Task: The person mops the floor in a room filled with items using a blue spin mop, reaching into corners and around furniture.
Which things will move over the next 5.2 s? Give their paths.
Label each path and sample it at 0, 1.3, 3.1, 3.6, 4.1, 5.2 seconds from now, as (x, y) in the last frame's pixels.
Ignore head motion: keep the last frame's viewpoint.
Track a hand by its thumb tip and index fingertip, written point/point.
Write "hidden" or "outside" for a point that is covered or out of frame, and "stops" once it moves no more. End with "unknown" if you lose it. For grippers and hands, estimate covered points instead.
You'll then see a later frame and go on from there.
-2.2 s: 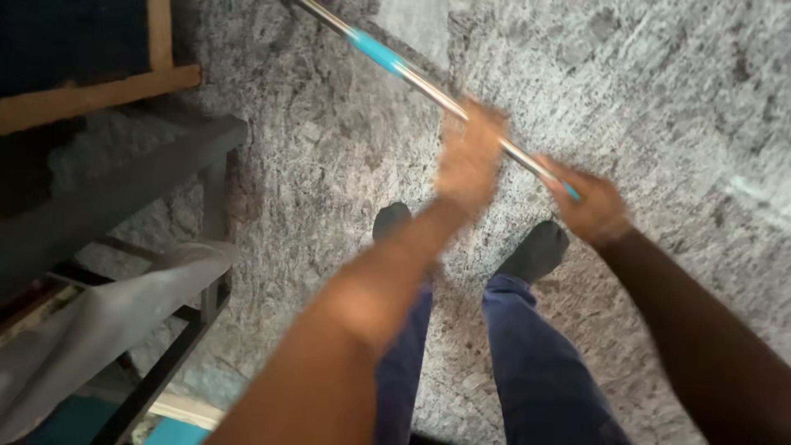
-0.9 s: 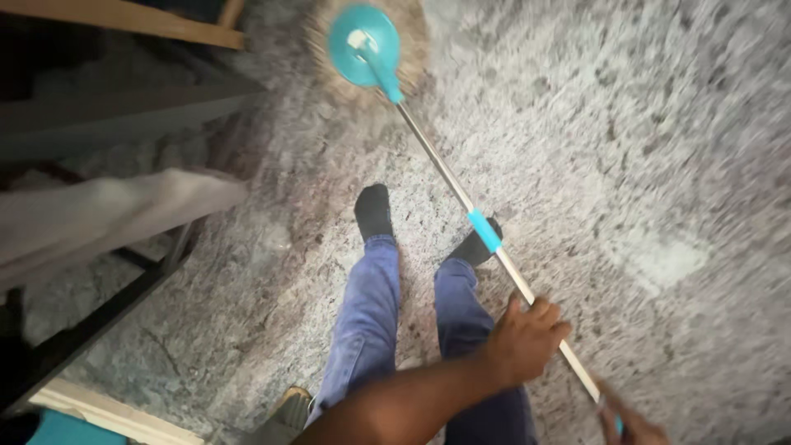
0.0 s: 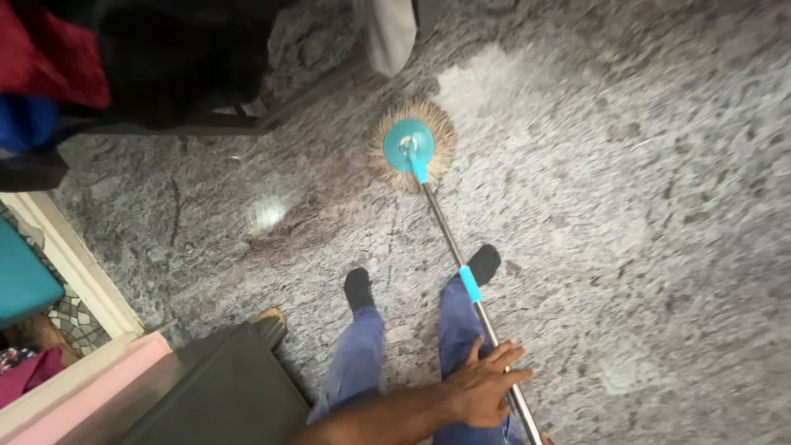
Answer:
blue spin mop: (465, 272) (438, 185) (412, 211) (334, 142) (356, 164) (284, 274)
left hand: (502, 403)/(527, 371) (445, 248)/(465, 233) (447, 266)/(452, 245) (348, 173)/(353, 147) (402, 219)/(401, 192) (350, 370)/(342, 347)
right hand: (523, 402)/(526, 376) (478, 296)/(485, 278) (484, 295)/(487, 281) (395, 189)/(393, 175) (436, 236)/(438, 222) (365, 408)/(376, 382)

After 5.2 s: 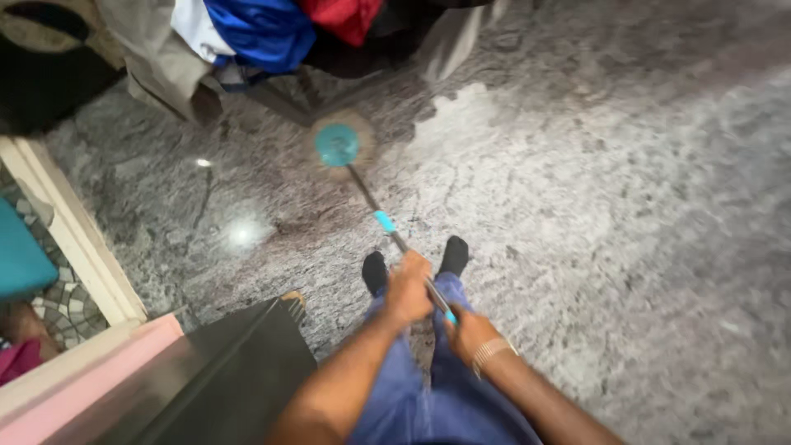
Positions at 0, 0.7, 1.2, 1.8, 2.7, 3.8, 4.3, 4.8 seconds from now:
blue spin mop: (381, 216) (483, 188) (730, 197) (773, 120) outside outside outside outside
left hand: (435, 289)/(429, 271) (513, 232)/(511, 229) (707, 260)/(715, 248) (711, 188)/(710, 188) (711, 46)/(704, 38) (747, 353)/(746, 346) (754, 132)/(749, 128) (770, 116)/(767, 105)
right hand: (445, 321)/(449, 306) (585, 255)/(566, 249) outside outside outside/(785, 19) outside outside outside

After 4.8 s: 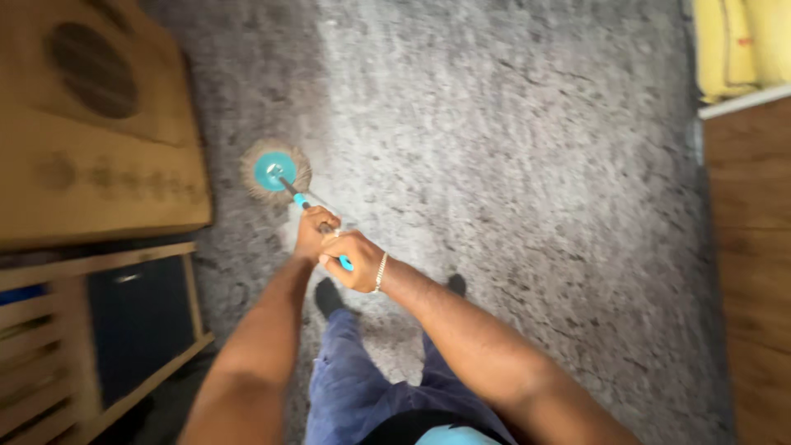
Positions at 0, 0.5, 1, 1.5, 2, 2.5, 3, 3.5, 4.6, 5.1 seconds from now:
blue spin mop: (299, 199) (556, 224) (524, 251) (251, 290) (236, 318) (478, 310) (557, 308) (335, 364) (572, 421) (591, 414)
left hand: (345, 228)/(336, 229) (584, 280)/(574, 280) (550, 291)/(542, 277) (308, 297)/(300, 287) (300, 329)/(282, 330) (506, 338)/(494, 336) (568, 336)/(565, 325) (384, 356)/(373, 348) outside (591, 432)/(578, 418)
right hand: (327, 260)/(336, 265) (625, 301)/(617, 307) (569, 314)/(584, 326) (259, 365)/(271, 361) (261, 403)/(278, 400) (535, 382)/(534, 393) (622, 402)/(625, 412) (364, 444)/(372, 444) outside outside

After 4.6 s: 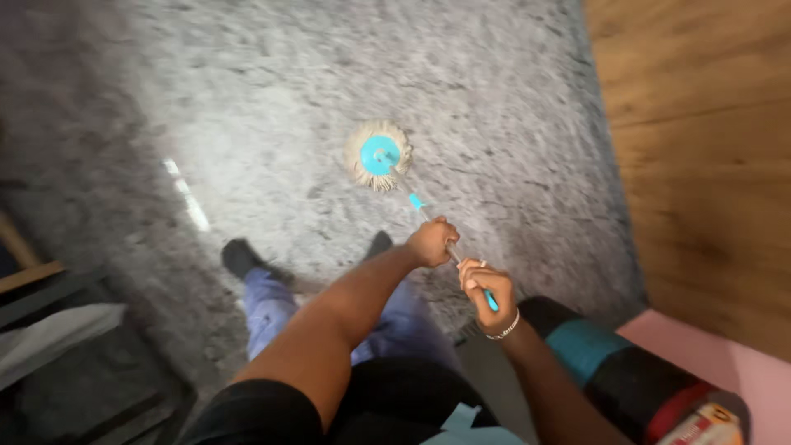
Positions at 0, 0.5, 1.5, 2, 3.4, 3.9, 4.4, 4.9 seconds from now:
blue spin mop: (415, 200) (431, 186) (141, 331) (478, 286) (191, 419) (464, 360) (444, 371) outside
left hand: (447, 255)/(449, 250) (460, 224)/(446, 217) (233, 316)/(219, 319) (491, 336)/(492, 324) (264, 395)/(252, 395) (484, 384)/(478, 372) (475, 394)/(471, 374) (248, 433)/(237, 428)
right hand: (469, 286)/(475, 297) (457, 255)/(464, 258) (174, 408)/(193, 406) (526, 381)/(526, 387) outside outside outside outside

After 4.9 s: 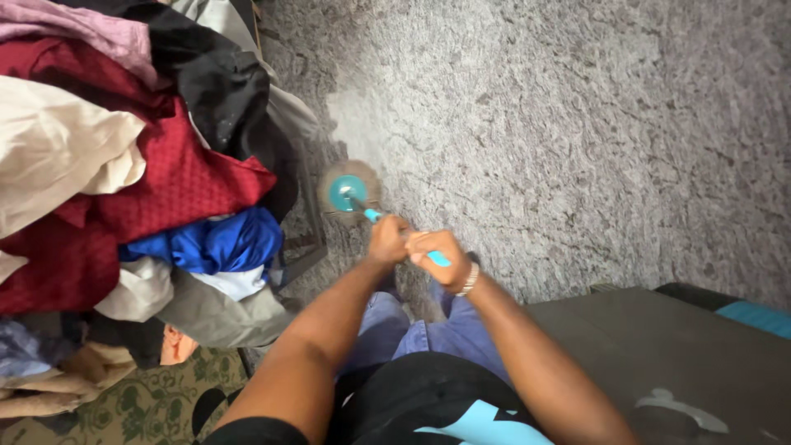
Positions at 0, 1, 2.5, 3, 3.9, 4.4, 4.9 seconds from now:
blue spin mop: (371, 214) (597, 258) (436, 381) (351, 398) (215, 403) (263, 414) outside
left hand: (417, 236)/(407, 230) (567, 298)/(559, 290) (446, 405)/(453, 389) (382, 412)/(378, 397) (271, 401)/(267, 399) (324, 408)/(320, 398) outside
right hand: (417, 260)/(423, 264) (571, 288)/(569, 299) outside outside outside outside (261, 427)/(277, 428)

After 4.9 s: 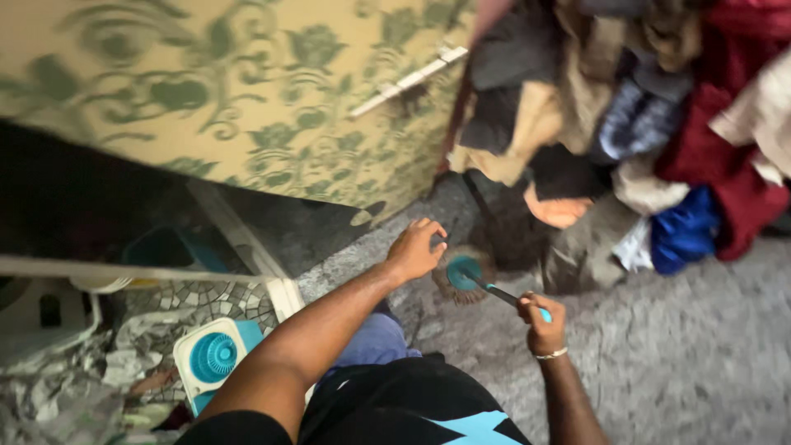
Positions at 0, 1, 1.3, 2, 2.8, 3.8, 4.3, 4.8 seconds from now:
blue spin mop: (489, 288) (518, 287) (543, 298) (567, 327) (534, 310) (369, 272) (273, 265) (277, 262)
floral-patterned door with metal bolt: (235, 124) (301, 142) (318, 177) (394, 240) outside outside stops
left hand: (443, 247)/(441, 236) (487, 44)/(450, 20) (494, 73)/(461, 51) (578, 293)/(522, 281) outside (398, 247)/(388, 242) (311, 250)/(316, 268) (333, 246)/(324, 257)
right hand: (525, 301)/(523, 314) (552, 315)/(560, 327) (574, 317)/(586, 326) (586, 342)/(605, 340) (502, 279)/(511, 282) (394, 293)/(396, 279) (295, 293)/(315, 278) (279, 241)/(295, 255)

